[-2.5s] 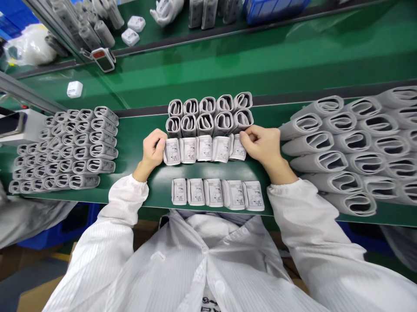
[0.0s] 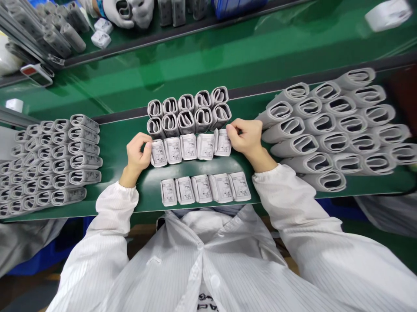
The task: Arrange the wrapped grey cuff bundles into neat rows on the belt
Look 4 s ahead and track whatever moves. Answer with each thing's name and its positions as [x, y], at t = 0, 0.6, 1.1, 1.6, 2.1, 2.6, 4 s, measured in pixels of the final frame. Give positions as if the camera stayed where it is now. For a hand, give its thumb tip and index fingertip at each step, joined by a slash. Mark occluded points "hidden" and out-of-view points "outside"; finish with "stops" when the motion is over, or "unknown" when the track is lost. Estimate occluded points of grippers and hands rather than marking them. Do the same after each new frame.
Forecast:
rolled grey cuff: [169, 192] [169, 192] [169, 192] [169, 192] [169, 192] [169, 192] [170, 179]
rolled grey cuff: [185, 191] [185, 191] [185, 191] [185, 191] [185, 191] [185, 191] [186, 176]
row of three rolled grey cuffs: [220, 188] [220, 188] [220, 188] [220, 188] [220, 188] [220, 188] [219, 175]
left hand: [150, 142]/[151, 147] [150, 141]/[151, 146] [150, 141]/[151, 146] [150, 141]/[151, 146] [160, 149]/[151, 148] [155, 160]/[158, 165] [165, 171]/[165, 172]
right hand: [223, 125]/[231, 135] [235, 125]/[228, 136] [226, 127]/[229, 136] [227, 127]/[229, 136] [238, 146]/[240, 147] [229, 164]/[238, 173] [235, 155]/[248, 169]

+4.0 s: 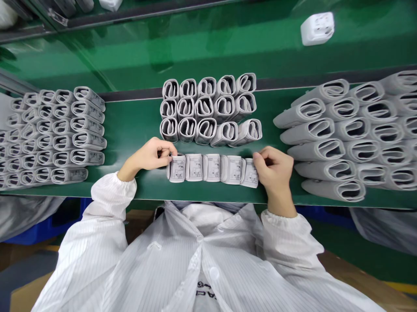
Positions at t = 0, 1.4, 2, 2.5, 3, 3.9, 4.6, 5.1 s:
rolled grey cuff: [177, 169] [177, 166] [176, 166] [177, 165] [176, 165] [174, 162] stops
left hand: [173, 160]/[173, 161] [175, 158]/[168, 158] [175, 157]/[168, 158] [176, 157]/[169, 158] [179, 154]/[169, 157] [180, 150]/[159, 152] [182, 154]/[163, 155] [180, 153]/[163, 153]

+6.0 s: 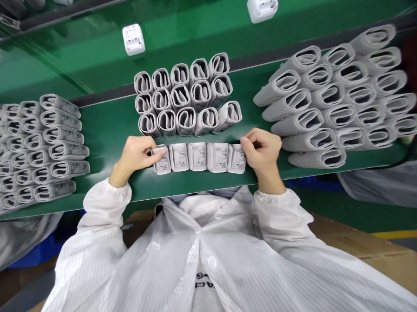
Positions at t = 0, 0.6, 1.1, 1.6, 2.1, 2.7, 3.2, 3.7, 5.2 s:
rolled grey cuff: [161, 160] [162, 161] [160, 164] [160, 163] [168, 154] [169, 167] [156, 153] stops
rolled grey cuff: [179, 158] [179, 158] [179, 158] [179, 158] [188, 155] [191, 168] [206, 167] [128, 191] [73, 186]
row of three rolled grey cuffs: [218, 158] [215, 154] [215, 154] [215, 154] [227, 159] [232, 164] [248, 163] [226, 157] [230, 155]
left hand: [166, 149]/[149, 154] [166, 150]/[148, 155] [168, 150]/[152, 156] [166, 149]/[149, 155] [174, 170]/[158, 162] [177, 180]/[164, 173] [164, 177]/[148, 157] [133, 189]/[120, 182] [135, 173]/[116, 162]
right hand: [238, 137]/[248, 151] [205, 167]/[205, 155] [181, 167]/[174, 161] [183, 173]/[191, 177] [180, 169]/[177, 147] [189, 176]/[185, 164] [214, 176]/[212, 163] [194, 171]/[199, 163] [207, 170]/[203, 152]

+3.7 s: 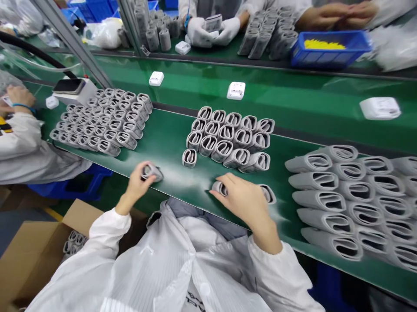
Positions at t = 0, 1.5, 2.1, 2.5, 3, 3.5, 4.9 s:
rolled grey cuff: [190, 158] [190, 158] [196, 166] [200, 165] [202, 163] stops
rolled grey cuff: [152, 172] [122, 146] stops
row of three rolled grey cuffs: [243, 191] [247, 189] [228, 175] [228, 182] [229, 179] stops
left hand: [155, 174]/[150, 163] [164, 163]/[157, 148] [196, 177]/[194, 162] [194, 176]/[201, 162] [198, 169]/[201, 155] [198, 162]/[201, 155] [199, 160]/[197, 154]
right hand: [210, 187]/[217, 183] [222, 190]/[226, 175] [205, 176]/[209, 162] [244, 191]/[243, 177] [247, 180]/[249, 178] [253, 178]/[251, 181] [255, 179]/[253, 184]

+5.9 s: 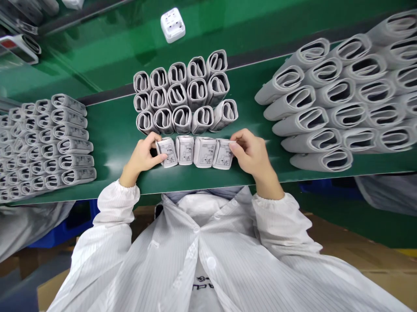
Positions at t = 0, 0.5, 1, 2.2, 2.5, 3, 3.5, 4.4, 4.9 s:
left hand: [170, 155]/[158, 145] [170, 153]/[162, 141] [168, 154]/[160, 143] [163, 155]/[156, 142] stops

